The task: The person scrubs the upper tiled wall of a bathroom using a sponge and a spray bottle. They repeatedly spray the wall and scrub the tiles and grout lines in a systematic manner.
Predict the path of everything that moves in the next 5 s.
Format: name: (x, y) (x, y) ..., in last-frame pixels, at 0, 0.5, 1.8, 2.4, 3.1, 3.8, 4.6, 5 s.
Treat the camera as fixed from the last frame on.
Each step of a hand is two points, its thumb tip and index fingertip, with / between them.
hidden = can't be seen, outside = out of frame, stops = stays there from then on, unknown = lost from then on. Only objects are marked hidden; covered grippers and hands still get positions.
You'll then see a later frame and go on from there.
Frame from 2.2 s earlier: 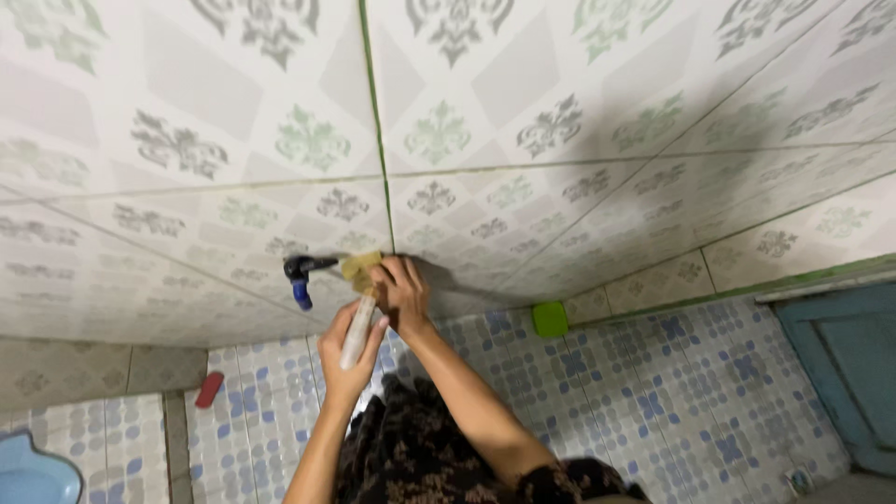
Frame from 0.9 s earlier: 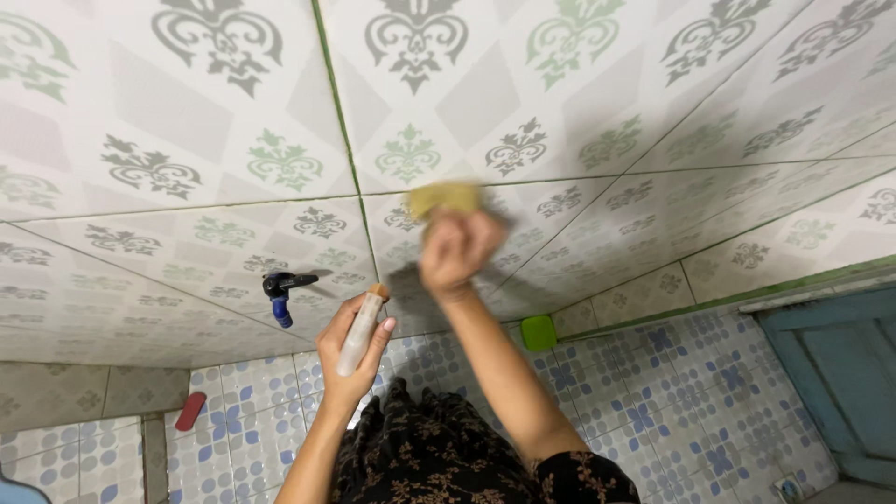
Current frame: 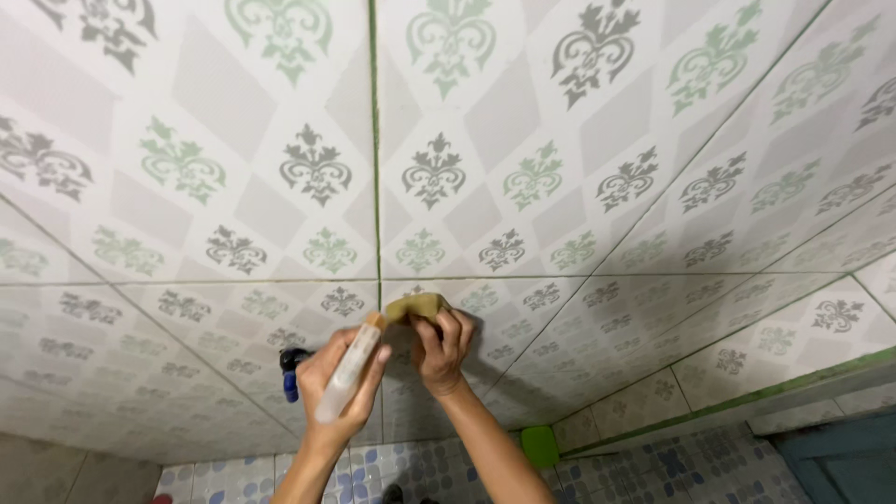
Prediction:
yellow sponge: (417, 307) (452, 228) (327, 219) (339, 298) (472, 318) (435, 348) (425, 336) (471, 239)
spray bottle with orange nozzle: (350, 370) (362, 352) (290, 406) (287, 418) (331, 415) (387, 431) (405, 418) (401, 415)
left hand: (385, 347)/(374, 329) (399, 329)/(387, 309) (316, 386)/(304, 366) (312, 397)/(300, 379) (356, 399)/(344, 379) (412, 423)/(403, 400) (429, 408)/(419, 385) (427, 401)/(416, 380)
right hand: (420, 319)/(418, 315) (446, 251)/(454, 239) (338, 233)/(330, 221) (358, 311)/(342, 306) (481, 322)/(475, 317) (444, 353)/(446, 351) (436, 347)/(429, 338) (477, 249)/(474, 247)

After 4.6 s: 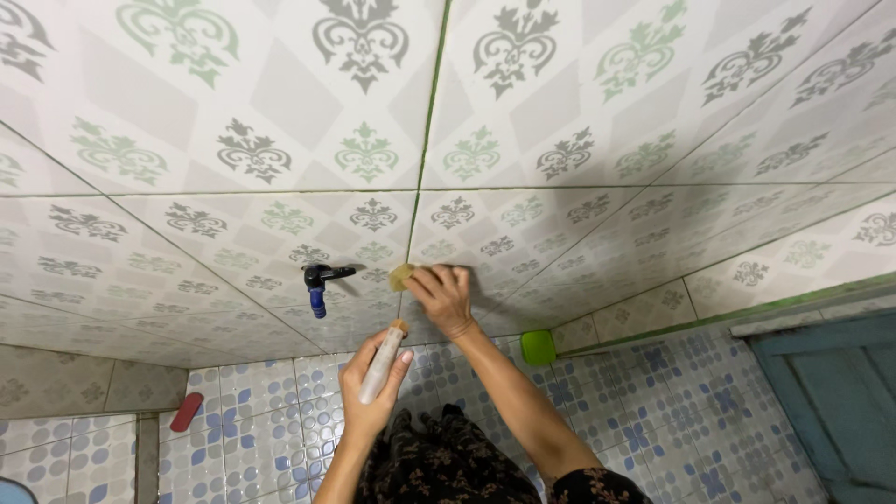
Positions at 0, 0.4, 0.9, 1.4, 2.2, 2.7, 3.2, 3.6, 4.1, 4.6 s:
yellow sponge: (403, 276) (450, 163) (608, 199) (436, 195) (516, 204) (361, 180) (682, 94) (643, 40) (427, 121) (712, 12)
spray bottle with orange nozzle: (382, 363) (378, 360) (378, 355) (386, 328) (418, 274) (370, 308) (384, 298) (394, 297) (404, 296) (415, 313)
left hand: (408, 352)/(397, 328) (405, 345)/(393, 323) (407, 342)/(396, 319) (414, 313)/(399, 288) (450, 254)/(443, 245) (398, 286)/(381, 264) (415, 275)/(398, 254) (425, 276)/(410, 252) (436, 277)/(418, 254) (442, 296)/(426, 274)
right hand: (416, 286)/(408, 277) (457, 175)/(454, 173) (600, 213)/(605, 203) (431, 204)/(444, 201) (515, 213)/(521, 213) (372, 197)/(372, 184) (656, 111)/(672, 97) (651, 84)/(662, 82) (428, 145)/(439, 138) (706, 55)/(711, 26)

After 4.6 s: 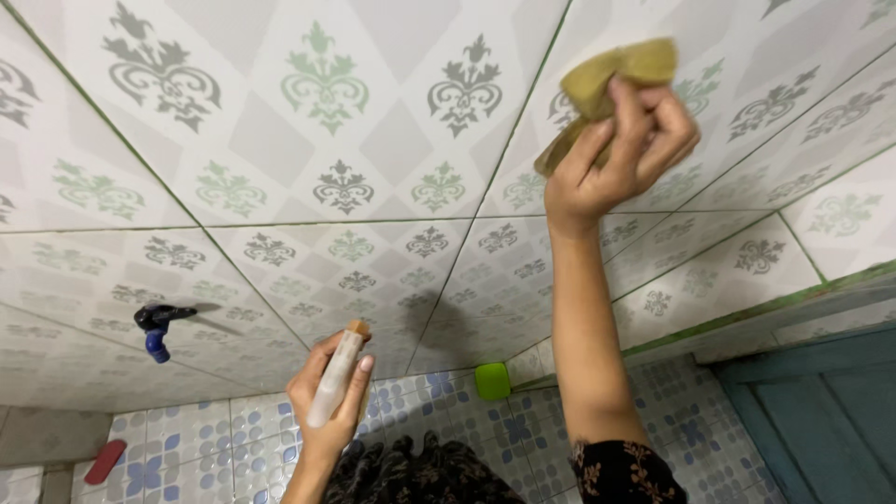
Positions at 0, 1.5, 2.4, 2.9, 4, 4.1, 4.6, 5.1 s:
yellow sponge: (609, 84) (637, 208) (649, 149) (575, 274) (757, 163) (755, 168) (575, 306) (635, 264)
spray bottle with orange nozzle: (337, 375) (506, 331) (513, 333) (520, 356) (558, 401) (576, 390) (603, 353) (592, 367)
left hand: (367, 357)/(352, 333) (528, 318)/(518, 306) (534, 319)/(520, 301) (538, 339)/(520, 323) (578, 389)/(558, 371) (595, 377)/(573, 362) (620, 345)/(602, 343) (607, 353)/(585, 341)
right hand: (608, 123)/(609, 97) (644, 220)/(642, 213) (642, 172)/(644, 163) (583, 274)/(576, 273) (763, 185)/(754, 175) (755, 188)/(755, 173) (589, 312)/(584, 304) (641, 270)/(641, 268)

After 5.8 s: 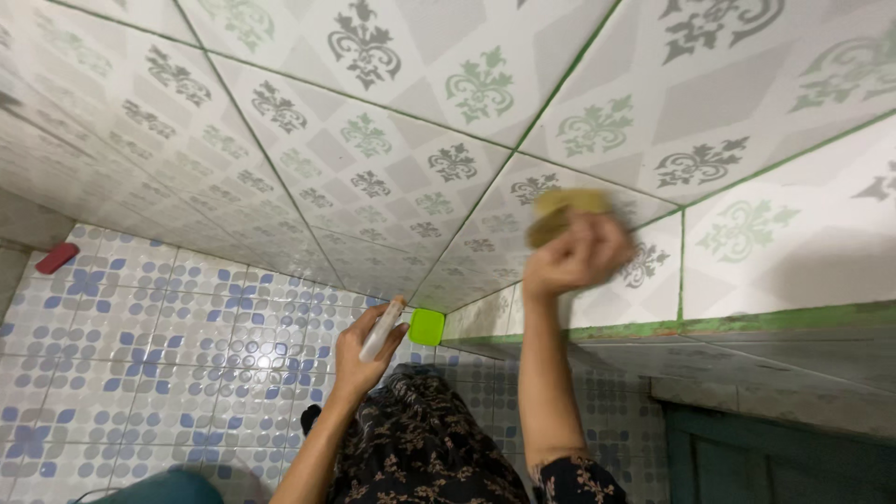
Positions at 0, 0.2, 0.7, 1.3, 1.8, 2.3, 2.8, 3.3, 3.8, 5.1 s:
yellow sponge: (564, 209) (610, 200) (583, 218) (555, 163) (457, 161) (753, 44) (416, 204) (348, 137) (461, 35) (253, 186)
spray bottle with orange nozzle: (382, 329) (406, 319) (435, 295) (487, 258) (431, 256) (346, 285) (323, 294) (280, 320) (225, 340) (110, 279)
left hand: (407, 324)/(395, 304) (433, 315)/(423, 292) (465, 290)/(459, 270) (525, 254)/(516, 225) (469, 241)/(459, 219) (376, 271)/(368, 250) (353, 281)/(342, 261) (307, 303)/(294, 284) (250, 322)/(233, 305) (136, 265)/(127, 244)
right hand: (591, 223)/(572, 210) (603, 221)/(609, 206) (590, 234)/(591, 224) (537, 204)/(549, 172) (458, 191)/(464, 174) (699, 101)/(739, 59) (427, 215)/(421, 205) (356, 154)/(350, 148) (470, 83)/(456, 52) (271, 202)/(256, 194)

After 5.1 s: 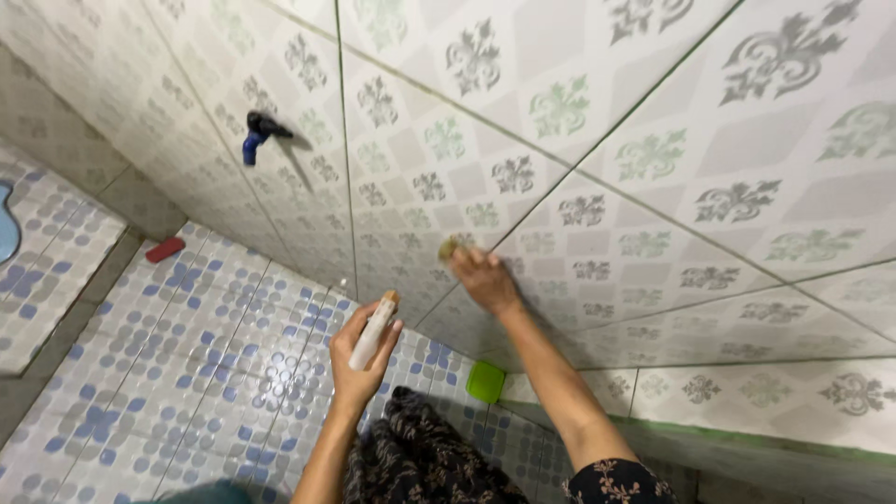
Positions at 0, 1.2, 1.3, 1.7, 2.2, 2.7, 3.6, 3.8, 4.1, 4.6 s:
yellow sponge: (451, 249) (503, 85) (403, 129) (382, 198) (353, 154) (376, 184) (494, 169) (389, 200) (403, 240) (446, 184)
spray bottle with orange nozzle: (372, 332) (307, 245) (303, 242) (291, 250) (283, 255) (267, 232) (302, 261) (325, 262) (340, 273) (370, 254)
left hand: (398, 323)/(388, 301) (335, 238)/(326, 218) (332, 236)/(324, 216) (319, 246)/(314, 227) (310, 248)/(304, 230) (286, 222)/(279, 223) (325, 256)/(320, 242) (348, 254)/(341, 239) (362, 265)/(355, 250) (393, 244)/(387, 236)
right hand: (462, 266)/(453, 257) (510, 117)/(504, 89) (409, 147)/(411, 135) (389, 212)/(378, 199) (360, 169)/(354, 157) (383, 201)/(374, 186) (468, 184)/(473, 166) (402, 217)/(409, 216) (411, 254)/(406, 239) (441, 199)/(445, 189)

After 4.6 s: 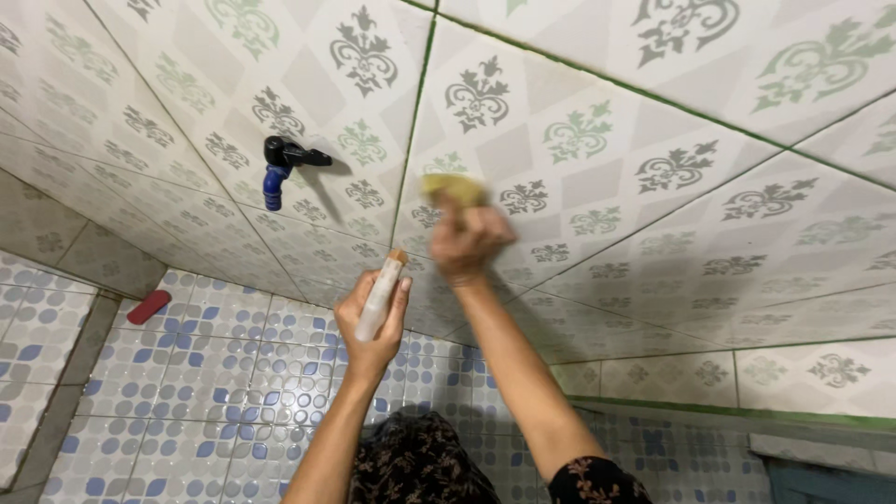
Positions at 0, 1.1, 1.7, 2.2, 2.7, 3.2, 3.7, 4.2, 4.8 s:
yellow sponge: (452, 190) (518, 276) (469, 299) (442, 246) (435, 243) (402, 317) (462, 284) (387, 259) (358, 306)
spray bottle with orange nozzle: (379, 297) (394, 325) (398, 349) (358, 368) (359, 365) (356, 363) (352, 363) (316, 362) (293, 359)
left hand: (404, 279)/(396, 270) (418, 317)/(409, 293) (418, 342)/(415, 331) (384, 360)/(376, 340) (382, 359)/(375, 338) (377, 358)/(370, 341) (372, 358)/(366, 344) (335, 354)/(329, 339) (313, 348)/(311, 340)
right hand: (448, 209)/(455, 199) (520, 276)/(525, 286) (470, 305)/(467, 307) (453, 258)/(444, 258) (447, 258)/(441, 254) (415, 319)/(406, 312) (460, 295)/(466, 290) (399, 274)/(389, 269) (365, 307)/(360, 304)

